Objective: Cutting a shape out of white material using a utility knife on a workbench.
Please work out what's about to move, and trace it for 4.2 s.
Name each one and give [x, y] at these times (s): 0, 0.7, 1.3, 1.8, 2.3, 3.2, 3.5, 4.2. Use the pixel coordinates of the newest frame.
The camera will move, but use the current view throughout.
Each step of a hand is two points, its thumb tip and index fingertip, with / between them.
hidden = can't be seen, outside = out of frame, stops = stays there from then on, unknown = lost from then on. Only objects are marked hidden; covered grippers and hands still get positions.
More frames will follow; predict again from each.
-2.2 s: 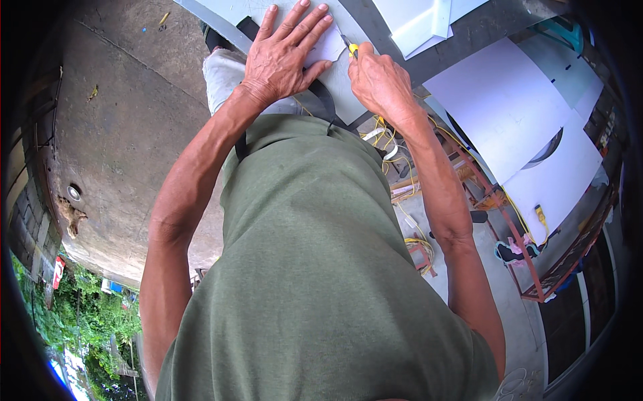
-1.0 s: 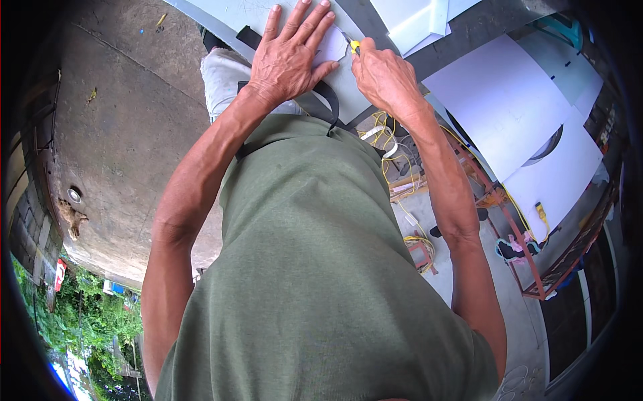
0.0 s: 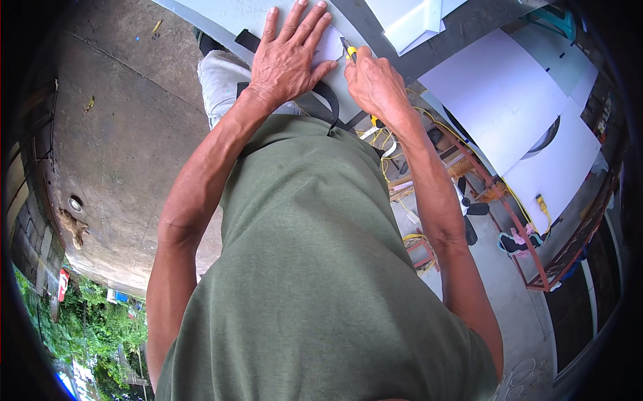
yellow and black utility knife: [353, 54] [358, 43] [356, 48] [356, 51] [355, 54] [354, 51] [352, 52] [350, 57]
right hand: [348, 63]/[363, 65] [360, 52]/[372, 51] [353, 57]/[368, 59] [350, 60]/[366, 64] [348, 62]/[364, 67] [352, 61]/[367, 62] [348, 61]/[363, 64] [345, 66]/[360, 71]

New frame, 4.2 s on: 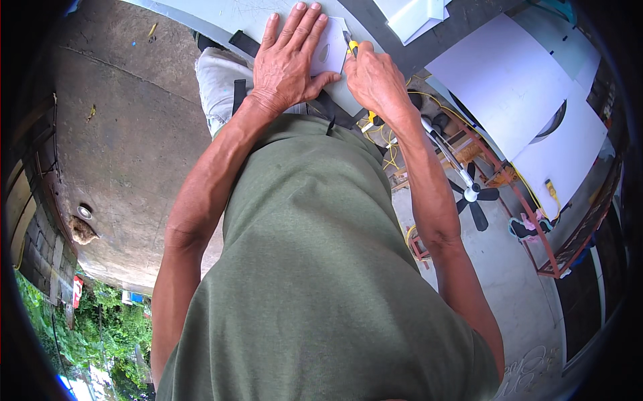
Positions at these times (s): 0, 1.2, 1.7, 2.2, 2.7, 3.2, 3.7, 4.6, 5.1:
yellow and black utility knife: [354, 48] [360, 46] [360, 53] [361, 56] [361, 60] [362, 68] [360, 67] [368, 58] [367, 62]
small white sheet with a cut-out: [329, 47] [337, 56] [338, 55] [338, 55] [339, 55] [340, 55] stops
left hand: [344, 77]/[330, 14] [347, 86]/[346, 18] unknown
right hand: [349, 58]/[364, 62] [361, 56]/[375, 55] [358, 61]/[373, 62] [359, 67]/[374, 68] [356, 71]/[372, 73] [356, 77]/[371, 81] [357, 78]/[372, 81] [368, 67]/[382, 65] [367, 72]/[380, 73]

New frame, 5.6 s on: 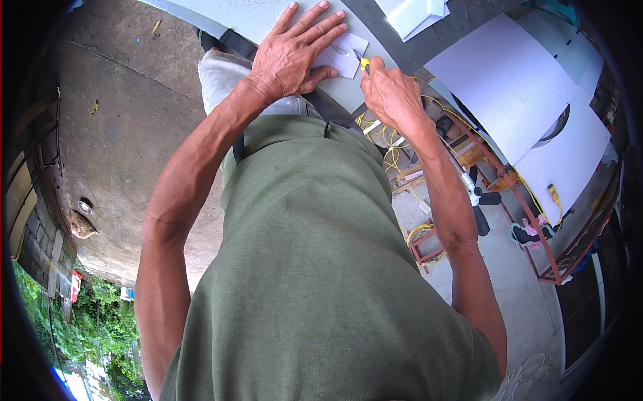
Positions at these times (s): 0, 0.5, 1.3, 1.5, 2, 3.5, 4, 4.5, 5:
yellow and black utility knife: [366, 65] [364, 70] [367, 58] [365, 59] [363, 61] [363, 47] stops
right hand: [364, 75]/[377, 78] [360, 80]/[373, 85] [366, 69]/[379, 70] [362, 71]/[376, 74] [362, 73]/[375, 77] [361, 55]/[378, 59] [360, 61]/[375, 64] stops

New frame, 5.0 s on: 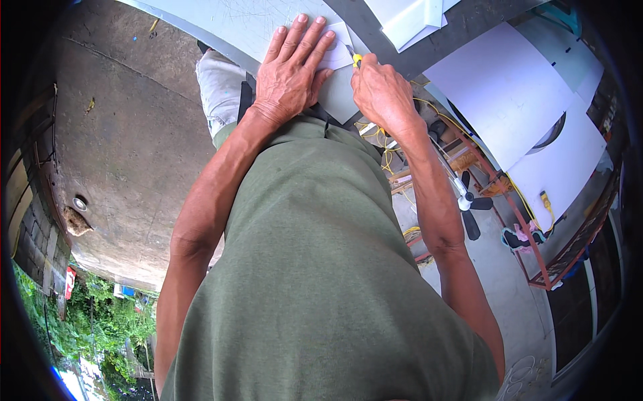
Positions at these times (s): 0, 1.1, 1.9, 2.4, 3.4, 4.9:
right hand: [355, 75]/[370, 77] [369, 64]/[380, 64] [355, 68]/[370, 73] [352, 76]/[367, 79] [356, 64]/[373, 68] [351, 66]/[366, 72]

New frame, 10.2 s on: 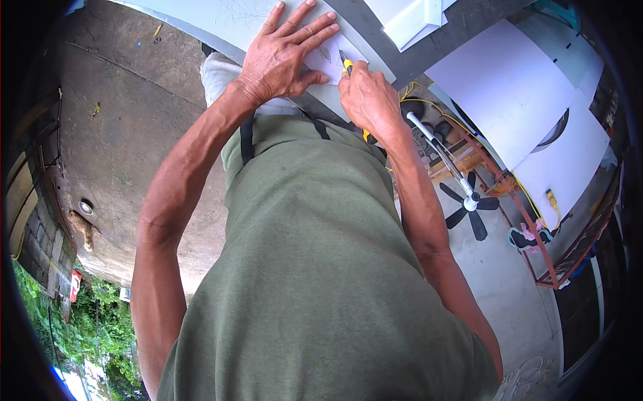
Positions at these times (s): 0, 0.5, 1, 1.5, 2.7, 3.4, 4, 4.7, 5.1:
yellow and black utility knife: [348, 66] [350, 66] [351, 68] [349, 74] [351, 79] [350, 80] [372, 79] [364, 66] [361, 64]
left hand: [331, 84]/[344, 24] [330, 82]/[343, 23] [326, 82]/[337, 35] unknown
right hand: [343, 79]/[358, 81] [344, 76]/[357, 80] [347, 77]/[363, 77] [346, 84]/[361, 84] [350, 89]/[364, 89] [345, 88]/[359, 90] [358, 85]/[368, 89] [356, 73]/[370, 74] [355, 72]/[369, 73]

